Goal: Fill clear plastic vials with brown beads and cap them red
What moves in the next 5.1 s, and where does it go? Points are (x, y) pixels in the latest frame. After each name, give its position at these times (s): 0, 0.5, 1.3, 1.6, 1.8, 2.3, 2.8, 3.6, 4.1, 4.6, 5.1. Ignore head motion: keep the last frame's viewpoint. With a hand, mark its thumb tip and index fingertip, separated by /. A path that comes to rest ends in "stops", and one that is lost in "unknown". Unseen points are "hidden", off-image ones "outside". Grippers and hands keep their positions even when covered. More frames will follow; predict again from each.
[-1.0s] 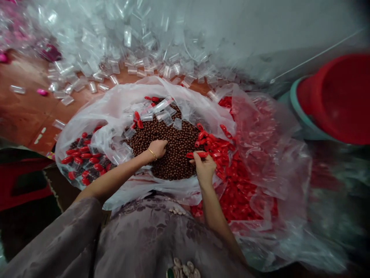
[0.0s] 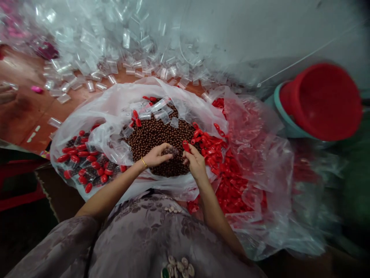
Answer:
clear plastic vial: (172, 152) (174, 154) (178, 162) (178, 171) (168, 176) hidden hidden hidden hidden hidden hidden
red plastic cap: (186, 148) (185, 150) (184, 162) (182, 170) (173, 176) (98, 169) hidden hidden hidden hidden hidden
clear plastic vial: hidden hidden hidden hidden hidden hidden (165, 114) (169, 140) (169, 147) (175, 156) (180, 169)
red plastic cap: hidden hidden hidden hidden hidden hidden (191, 141) (192, 144) (179, 144) (182, 155) (185, 169)
left hand: (174, 156)/(173, 152) (179, 158)/(177, 156) (181, 170)/(178, 165) (178, 174)/(177, 170) (168, 178)/(168, 176) (102, 169)/(101, 163) (170, 117)/(163, 121) (167, 143)/(169, 141) (176, 152)/(176, 148) (181, 158)/(178, 160) (181, 172)/(179, 169)
right hand: (186, 153)/(183, 146) (187, 152)/(182, 147) (193, 156)/(183, 152) (184, 152)/(178, 142) (182, 153)/(171, 146) (195, 144)/(189, 134) (189, 142)/(190, 138) (191, 145)/(189, 144) (183, 148)/(179, 140) (184, 163)/(180, 149) (188, 142)/(177, 137)

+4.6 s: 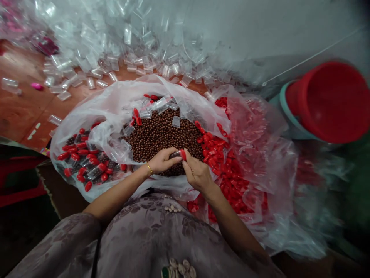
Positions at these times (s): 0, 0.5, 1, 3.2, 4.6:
clear plastic vial: (176, 156) (181, 169) (103, 171) hidden hidden
red plastic cap: (183, 155) (186, 169) (109, 169) hidden hidden
clear plastic vial: hidden hidden hidden (173, 150) (204, 189)
red plastic cap: hidden hidden hidden (188, 151) (216, 185)
left hand: (182, 158)/(179, 160) (181, 173)/(179, 169) (112, 173)/(110, 171) (177, 156)/(175, 153) (219, 202)/(208, 189)
right hand: (185, 164)/(181, 149) (189, 143)/(178, 137) (201, 143)/(201, 135) (191, 154)/(183, 149) (222, 193)/(211, 174)

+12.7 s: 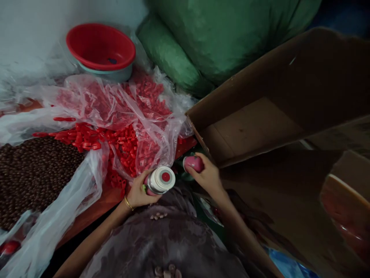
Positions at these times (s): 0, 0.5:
pink thermos flask: (155, 184) (155, 176)
white thermos stopper with red button: (165, 178) (169, 168)
left hand: (159, 194)/(155, 171) (161, 186)/(154, 163)
right hand: (188, 166)/(195, 153) (175, 153)/(180, 144)

